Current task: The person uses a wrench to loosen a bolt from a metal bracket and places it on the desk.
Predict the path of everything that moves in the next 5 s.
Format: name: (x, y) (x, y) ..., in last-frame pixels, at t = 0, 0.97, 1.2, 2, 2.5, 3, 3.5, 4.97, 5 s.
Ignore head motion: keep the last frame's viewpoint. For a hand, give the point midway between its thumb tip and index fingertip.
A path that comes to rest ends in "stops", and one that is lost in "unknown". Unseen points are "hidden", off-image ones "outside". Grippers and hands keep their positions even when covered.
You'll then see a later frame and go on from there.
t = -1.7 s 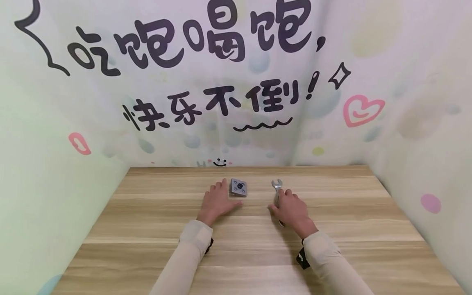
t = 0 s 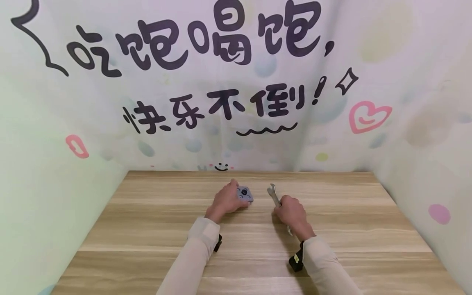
silver open-end wrench: (281, 210) (275, 197) (274, 198) (263, 199) (258, 202) (259, 203) (258, 204) (271, 198) (271, 198)
square metal bracket: (244, 195) (233, 189) (233, 189) (236, 184) (239, 182) (238, 182) (237, 183) (243, 190) (243, 190)
black hex bolt: (244, 193) (234, 187) (234, 188) (238, 182) (239, 180) (238, 181) (238, 181) (245, 188) (245, 188)
left hand: (244, 194) (236, 188) (238, 189) (239, 183) (238, 179) (238, 181) (239, 181) (246, 189) (246, 190)
right hand: (278, 210) (263, 193) (262, 195) (254, 196) (248, 198) (247, 199) (248, 197) (260, 197) (260, 197)

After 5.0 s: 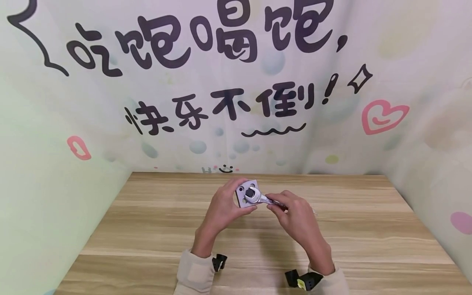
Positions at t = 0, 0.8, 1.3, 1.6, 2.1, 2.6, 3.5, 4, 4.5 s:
silver open-end wrench: (277, 203) (267, 207) (261, 210) (267, 207) (277, 204) (282, 202) (295, 199) (311, 203) (313, 211)
square metal bracket: (248, 194) (242, 185) (244, 186) (244, 186) (246, 191) stops
black hex bolt: (250, 193) (243, 183) (245, 184) (245, 185) (248, 190) (251, 196) stops
left hand: (251, 194) (243, 183) (246, 184) (244, 185) (250, 191) (252, 197) stops
right hand: (266, 202) (255, 200) (251, 203) (256, 202) (264, 200) (266, 200) (281, 194) (305, 193) (310, 205)

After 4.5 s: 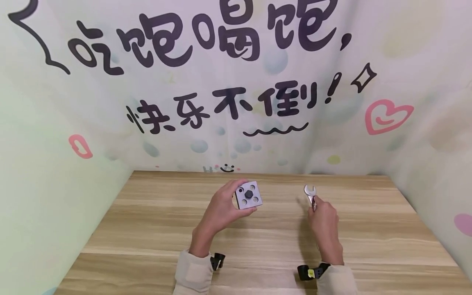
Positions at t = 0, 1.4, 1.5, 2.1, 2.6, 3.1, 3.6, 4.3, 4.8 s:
silver open-end wrench: (316, 211) (312, 221) stops
right hand: (312, 205) (309, 216) (309, 215) (293, 189) (263, 192) (255, 195) stops

